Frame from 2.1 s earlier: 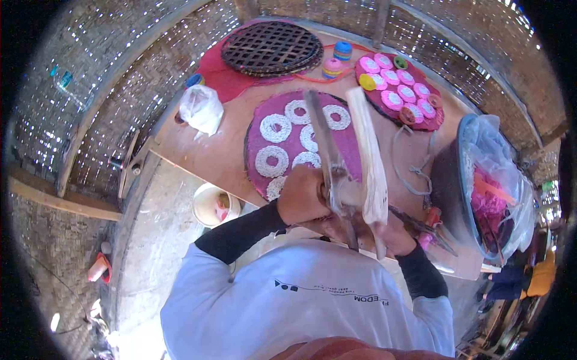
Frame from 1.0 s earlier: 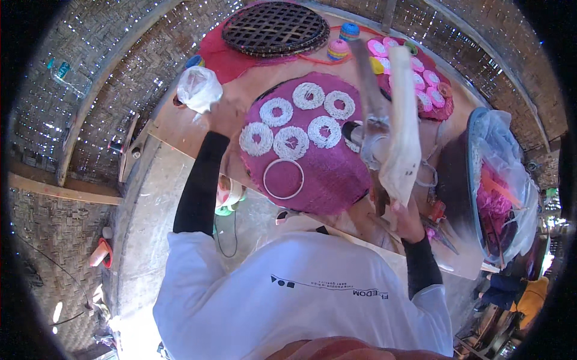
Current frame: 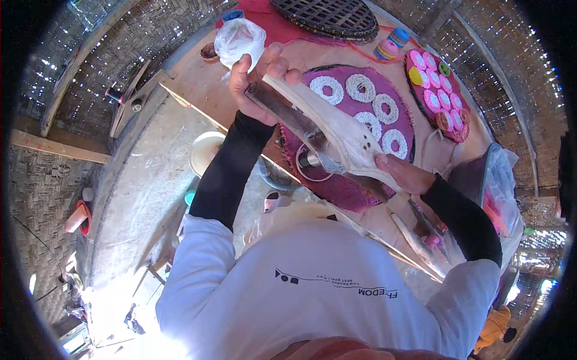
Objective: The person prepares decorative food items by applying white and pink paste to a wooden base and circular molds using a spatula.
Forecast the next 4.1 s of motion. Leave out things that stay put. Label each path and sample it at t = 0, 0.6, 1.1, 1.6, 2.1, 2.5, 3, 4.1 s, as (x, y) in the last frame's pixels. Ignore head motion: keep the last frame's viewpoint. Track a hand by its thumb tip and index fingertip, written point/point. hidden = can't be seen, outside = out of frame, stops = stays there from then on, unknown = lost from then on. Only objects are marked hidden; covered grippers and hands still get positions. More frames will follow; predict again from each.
pale wooden press plunger: (350, 144) (353, 138) (343, 141) (304, 81) (285, 77) (340, 80) (423, 145) (384, 143)
metal press barrel with brown wooden handles: (320, 151) (322, 138) (320, 157) (280, 112) (278, 108) (325, 109) (399, 148) (357, 139)
thin white ring mold: (316, 162) (316, 162) (316, 162) (316, 162) (346, 159) (355, 162) stops
left hand: (239, 60)/(269, 52) (246, 66)/(273, 57) (233, 75)/(268, 62) (325, 129)/(324, 102) (307, 128)/(307, 108) (353, 124)/(348, 100) (297, 17)/(367, 23) (315, 73)/(312, 87)
right hand: (373, 157)/(358, 172) (377, 153)/(385, 176) (373, 155)/(374, 182) (336, 167)/(332, 132) (344, 183)/(348, 124) (381, 156)/(389, 127) (438, 177)/(414, 187) (399, 165)/(409, 187)

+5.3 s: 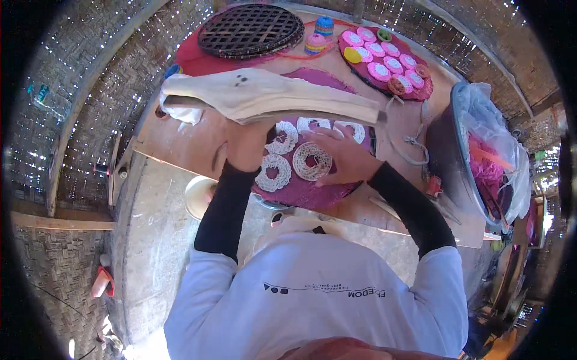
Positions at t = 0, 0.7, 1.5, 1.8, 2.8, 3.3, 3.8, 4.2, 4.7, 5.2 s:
pale wooden press plunger: (248, 93) (244, 94) (323, 128) (378, 143) (470, 180) (412, 139) (390, 118) (390, 119) (385, 123) (375, 116)
metal press barrel with brown wooden handles: (257, 121) (253, 116) (258, 100) (327, 137) (340, 175) (352, 148) (308, 98) (311, 99) (309, 99) (299, 97)
thin white ring mold: (312, 161) (358, 160) (354, 166) stops
left hand: (282, 124)/(281, 107) (263, 115)/(264, 114) (360, 145)/(364, 117) (339, 148)/(352, 118) (358, 169)/(374, 160) (357, 137)/(366, 133) (337, 112)/(321, 95) (342, 117)/(324, 97) (338, 120)/(325, 101) (307, 118)/(310, 95)
right hand: (320, 175)/(308, 137) (353, 178)/(359, 123) (413, 77)/(401, 84) (393, 46)/(402, 38) (517, 209)/(512, 214) (466, 158)/(461, 161) (443, 158)/(446, 154) (430, 157)/(438, 135) (440, 156)/(439, 133) (444, 155)/(450, 128)

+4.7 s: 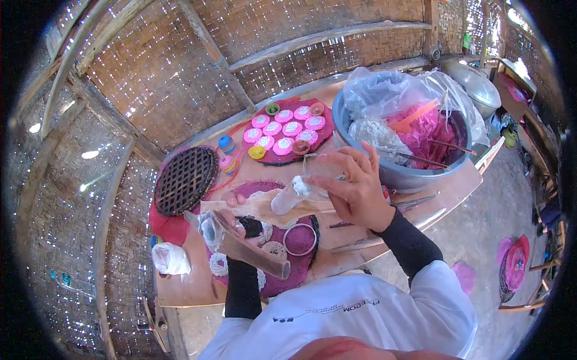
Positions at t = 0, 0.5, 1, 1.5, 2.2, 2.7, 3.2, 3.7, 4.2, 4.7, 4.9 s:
pale wooden press plunger: (279, 205) (275, 203) (235, 186) (239, 196) (261, 158) (290, 131) (256, 135) (225, 139) (248, 145) (238, 138) (242, 140)
metal press barrel with brown wooden handles: (218, 232) (215, 233) (209, 242) (217, 257) (243, 202) (303, 156) (241, 153) (236, 160) (276, 177) (257, 175) (255, 167)
dark-handled spatula coated in white paste: (420, 159) (420, 159) (398, 144) (385, 113) (403, 146) (368, 131) (320, 163) (311, 174) (302, 188) (309, 172) (307, 194)
left hand: (243, 233)/(231, 224) (229, 241)/(220, 227) (206, 229)/(198, 220) (220, 240)/(210, 233) (240, 195)/(229, 186) (312, 143)/(288, 131) (252, 153)/(238, 146) (256, 146)/(230, 133) (266, 160)/(243, 150) (278, 164)/(253, 150) (271, 163)/(247, 151)
right hand: (336, 190)/(312, 182) (336, 188)/(311, 175) (413, 149)/(415, 147) (387, 121)/(381, 116) (414, 145)/(407, 145) (396, 135)/(385, 125) (380, 176)/(366, 154) (360, 194)/(353, 179) (336, 194)/(320, 176) (338, 192)/(334, 177) (335, 216)/(329, 201)

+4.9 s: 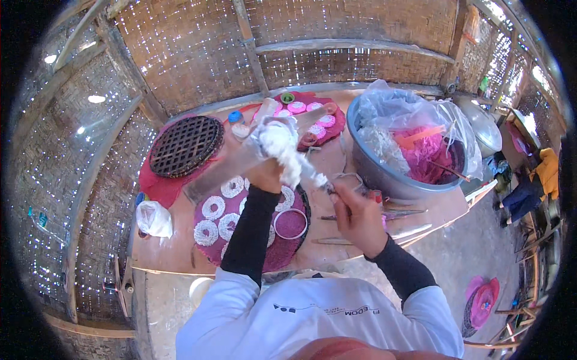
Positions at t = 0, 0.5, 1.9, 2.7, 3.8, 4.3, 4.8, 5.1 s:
pale wooden press plunger: (263, 113) (253, 111) (323, 187) (309, 170) (297, 194) (278, 198) (297, 168) (241, 169)
metal press barrel with brown wooden handles: (269, 142) (267, 139) (244, 220) (285, 195) (284, 211) (269, 213) (280, 190) (229, 195)
dark-handled spatula coated in white paste: (316, 177) (326, 194) hidden hidden hidden hidden hidden hidden
left hand: (285, 143)/(265, 126) (264, 137)/(254, 128) (269, 223)/(257, 208) (269, 199)/(268, 164) (231, 179)/(239, 186) (212, 180)/(219, 179) (248, 193)/(256, 167) (267, 199)/(255, 177)
right hand: (335, 205)/(334, 189) (354, 210)/(347, 202) (318, 200)/(320, 161) (337, 191)/(325, 216) (320, 189)/(329, 208) (303, 201)/(333, 216) (323, 176)/(331, 200) (306, 208)/(302, 190)

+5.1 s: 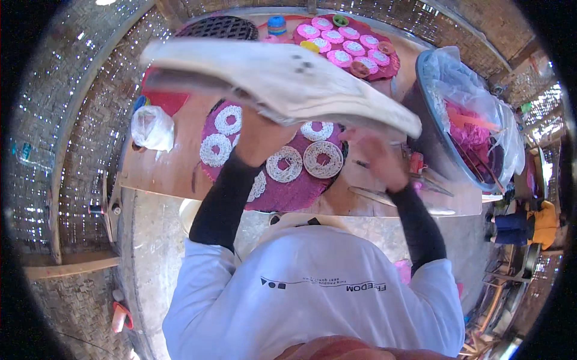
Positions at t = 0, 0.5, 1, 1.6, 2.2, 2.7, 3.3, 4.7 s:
pale wooden press plunger: (288, 79) (224, 96) (198, 107) (212, 39) (198, 52) stops
metal press barrel with brown wooden handles: (266, 110) (216, 125) (195, 133) (209, 60) (190, 68) stops
thin white ring mold: (323, 159) (324, 159) (371, 122) (367, 128) stops
red press barrel with dark pink-stained handles: (417, 171) (417, 171) (417, 171) (417, 171) (417, 171) (367, 139) (289, 115) (255, 139)
weathered wooden plunger with pink shaft: (388, 198) (388, 198) (388, 198) (388, 198) (388, 198) (398, 147) (296, 84) (241, 113)
left hand: (313, 126)/(306, 94) (254, 127)/(236, 105) (217, 136)/(206, 117) (220, 76)/(220, 70) (186, 59)/(164, 57) (269, 71)/(274, 35) (193, 43)/(228, 30) (164, 95)/(176, 105)
right hand: (351, 148)/(348, 124) (319, 177)/(337, 130) (361, 125)/(389, 102) (350, 150)/(355, 128) (415, 218)/(437, 180) (397, 207)/(397, 172) (340, 92)/(326, 125) (279, 109)/(285, 133)

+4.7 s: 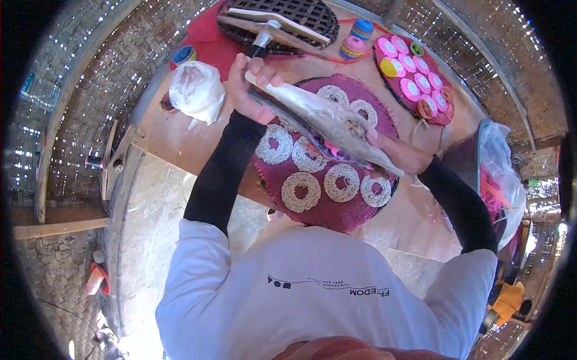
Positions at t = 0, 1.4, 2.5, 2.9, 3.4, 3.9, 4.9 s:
red press barrel with dark pink-stained handles: (326, 148) (353, 173) (394, 168) (388, 150) (387, 132) (367, 110) (369, 105)
weathered wooden plunger with pink shaft: (338, 124) (375, 167) (420, 165) (408, 141) (407, 123) (383, 96) (397, 84)
left hand: (238, 55)/(250, 75) (303, 72)/(310, 95) (368, 59)/(369, 82) (361, 52)/(358, 68) (350, 34)/(352, 52) (320, 25)/(322, 37) (418, 123)/(421, 101)
right hand: (370, 133)/(354, 152) (397, 181)/(387, 203) (434, 181)/(417, 192) (421, 157)/(413, 179) (419, 142)/(413, 161) (402, 110)/(402, 137) (441, 101)/(440, 99)

